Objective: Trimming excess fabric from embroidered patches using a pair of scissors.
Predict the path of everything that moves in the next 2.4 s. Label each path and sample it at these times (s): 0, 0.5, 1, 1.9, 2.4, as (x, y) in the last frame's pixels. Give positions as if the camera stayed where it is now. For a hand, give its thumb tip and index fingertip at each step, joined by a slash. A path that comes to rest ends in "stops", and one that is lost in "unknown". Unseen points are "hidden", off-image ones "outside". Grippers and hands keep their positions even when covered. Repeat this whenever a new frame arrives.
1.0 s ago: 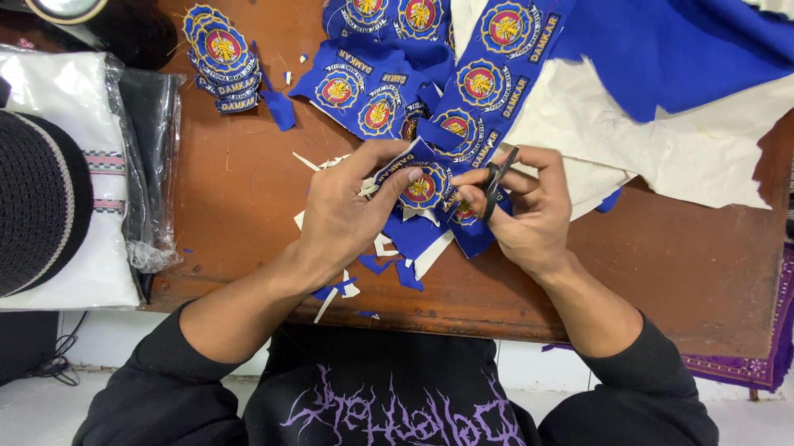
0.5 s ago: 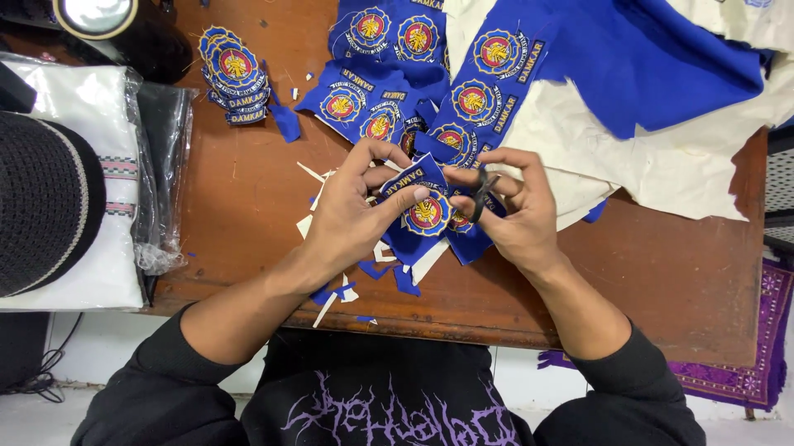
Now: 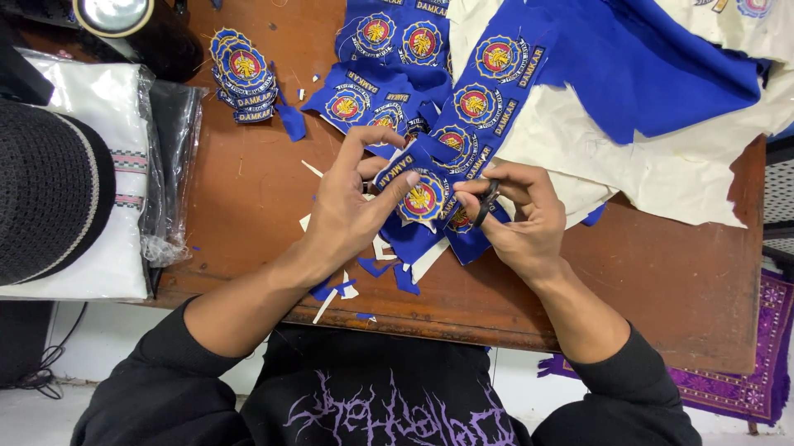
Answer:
black scissors: (488, 202) (452, 230) (436, 247) (466, 196) (465, 197)
left hand: (415, 177)/(402, 143) (415, 175)/(426, 157) (426, 183)/(426, 152) (425, 211)/(425, 169) (429, 208)/(424, 168)
right hand: (456, 198)/(487, 170) (441, 215)/(450, 200) (432, 231)/(436, 220) (455, 204)/(490, 171) (455, 208)/(489, 175)

